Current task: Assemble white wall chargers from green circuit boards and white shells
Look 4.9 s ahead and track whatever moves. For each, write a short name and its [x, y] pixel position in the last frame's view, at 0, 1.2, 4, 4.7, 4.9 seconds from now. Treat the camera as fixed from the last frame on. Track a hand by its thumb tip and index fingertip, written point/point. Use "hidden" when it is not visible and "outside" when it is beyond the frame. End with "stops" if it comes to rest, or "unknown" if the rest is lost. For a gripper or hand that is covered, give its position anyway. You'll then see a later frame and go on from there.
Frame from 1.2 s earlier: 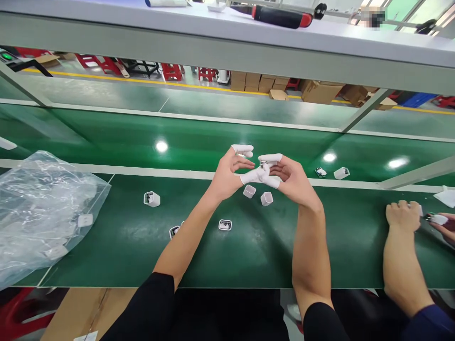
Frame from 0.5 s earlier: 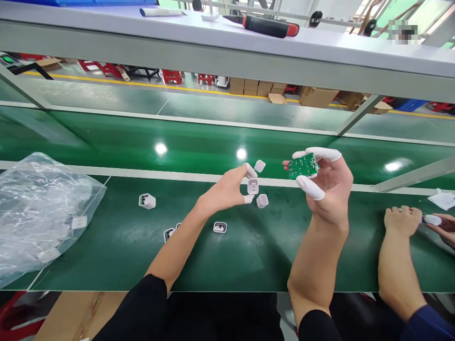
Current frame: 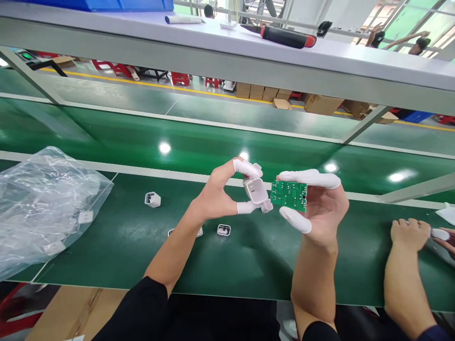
white charger shell: [256, 190] [240, 191] [262, 199] [198, 184] [192, 185]
white charger shell: [267, 207] hidden hidden [243, 200] [242, 200]
green circuit board: [289, 195] [252, 200] hidden hidden hidden
left hand: [260, 202]/[255, 182] [255, 192]/[245, 177] [259, 191]/[257, 193] [206, 180]/[201, 180] [199, 185]/[194, 182]
right hand: [275, 209]/[302, 181] [238, 214]/[263, 191] [240, 208]/[243, 198] stops

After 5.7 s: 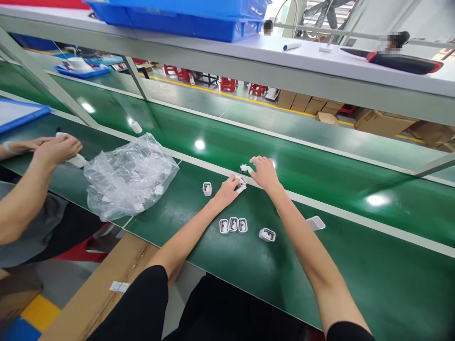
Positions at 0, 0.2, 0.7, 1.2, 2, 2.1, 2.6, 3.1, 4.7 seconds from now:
green circuit board: [244, 169] [243, 166] [240, 161] [233, 158] [305, 213] [301, 218] [300, 218] stops
left hand: [243, 188]/[241, 188] [243, 189]/[242, 189] [245, 190]/[244, 190] [244, 190]/[243, 191] [242, 187]/[241, 188] [243, 186]/[241, 185] [239, 185]/[236, 184] [234, 172]/[233, 176] unknown
right hand: [250, 169]/[250, 166] [231, 162]/[235, 160] [238, 164]/[237, 159] [230, 161]/[231, 154] [301, 220]/[311, 210] [297, 222]/[306, 212] [296, 224]/[305, 214] [295, 224]/[303, 213] [300, 225]/[301, 211]

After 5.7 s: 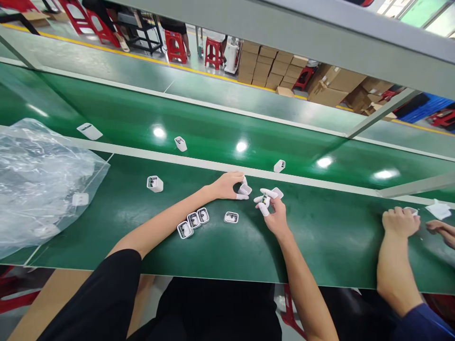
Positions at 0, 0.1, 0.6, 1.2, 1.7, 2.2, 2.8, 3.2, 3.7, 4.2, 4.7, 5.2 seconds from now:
white charger shell: [245, 189] [242, 188] [239, 184] [242, 195] [250, 190] [251, 199] [252, 201] [253, 201] [253, 201] [254, 201] [254, 195] [260, 193]
green circuit board: [265, 200] [266, 200] [257, 197] [270, 202] [269, 199] [267, 202] [265, 202] [264, 202] [264, 202] [264, 201] [255, 193] hidden
left hand: [248, 198]/[243, 189] [247, 196]/[243, 191] [245, 192]/[247, 184] [253, 214]/[240, 192] [245, 200]/[260, 185] [244, 201]/[259, 195] [241, 205]/[262, 194] [242, 205]/[264, 192] [242, 205]/[264, 191] [242, 205]/[265, 189] [254, 204]/[262, 195] [256, 198]/[259, 195]
right hand: [258, 202]/[259, 191] [259, 202]/[261, 190] [256, 203]/[262, 189] [263, 212]/[280, 193] [265, 210]/[281, 193] [259, 214]/[281, 195] [258, 213]/[280, 195] [257, 213]/[279, 196] [257, 213]/[278, 196] [256, 212]/[278, 195] [248, 214]/[268, 190] [261, 205]/[271, 187]

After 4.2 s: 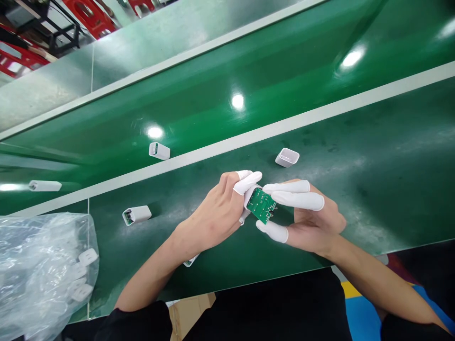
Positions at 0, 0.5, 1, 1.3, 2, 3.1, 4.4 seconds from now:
white charger shell: [251, 198] [245, 195] [254, 189] [257, 186] [245, 204] [206, 166] [182, 177]
green circuit board: [262, 206] [246, 188] hidden hidden hidden hidden hidden
left hand: [240, 203]/[261, 174] [251, 206]/[261, 184] [248, 200]/[255, 185] [253, 201]/[252, 168] [247, 198]/[253, 178] [216, 167]/[216, 159] [192, 179]/[188, 171]
right hand: [259, 219]/[280, 197] [250, 219]/[259, 187] [264, 200]/[270, 167] [266, 194]/[273, 164] [257, 211]/[263, 176] [256, 193]/[256, 176] [259, 192]/[259, 179]

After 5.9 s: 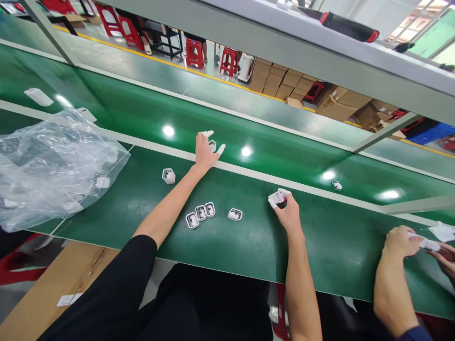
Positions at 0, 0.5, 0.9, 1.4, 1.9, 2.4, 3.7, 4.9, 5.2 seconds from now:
white charger shell: [213, 146] [185, 125] stops
white charger shell: [276, 198] [270, 190] [258, 188] [246, 174] [244, 168] [243, 166] [250, 176] [251, 178] [252, 174]
green circuit board: [336, 186] [336, 186] [336, 186] [336, 186] [309, 171] [290, 163] [265, 187] [263, 181] [259, 168]
left hand: [224, 147]/[215, 134] [254, 158]/[261, 159] [252, 166]/[257, 158] [254, 186]/[248, 185] [251, 178]/[241, 176] [250, 176]/[240, 172] [249, 187]/[267, 167] [253, 189]/[268, 169] [253, 189]/[264, 173]
right hand: [271, 199]/[278, 190] [267, 195]/[273, 186] [253, 193]/[258, 183] [272, 174]/[275, 165] [303, 173]/[310, 172] [282, 169]/[289, 167] [252, 201]/[281, 170] [252, 193]/[273, 167] [248, 198]/[276, 158]

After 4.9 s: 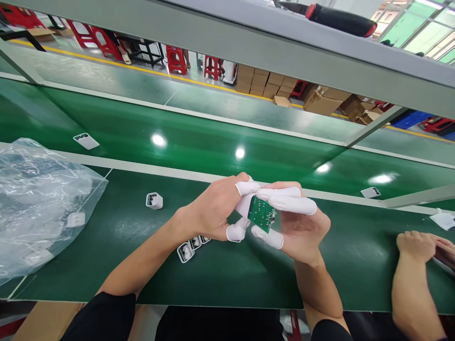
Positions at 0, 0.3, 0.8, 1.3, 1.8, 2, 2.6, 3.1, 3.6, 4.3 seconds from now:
white charger shell: [247, 206] [248, 202] [256, 205] [261, 207] [267, 189] [264, 191] [256, 182] [262, 166] [261, 172] [242, 176]
green circuit board: [261, 214] [256, 202] [265, 203] hidden hidden hidden hidden hidden hidden hidden
left hand: [250, 220]/[266, 197] [250, 224]/[262, 202] [258, 218]/[274, 205] [259, 225]/[270, 194] [262, 212]/[259, 179] [264, 211]/[259, 184] [256, 198]/[252, 177] [232, 156]/[235, 153] [228, 153]/[235, 155] [195, 265]/[188, 235]
right hand: [250, 227]/[273, 202] [246, 232]/[275, 189] [256, 209]/[261, 182] [256, 204]/[270, 193] [262, 200]/[272, 171] [259, 202]/[269, 173] [251, 200]/[261, 168] [262, 174]/[264, 162] [262, 177]/[259, 174] [228, 247]/[224, 220]

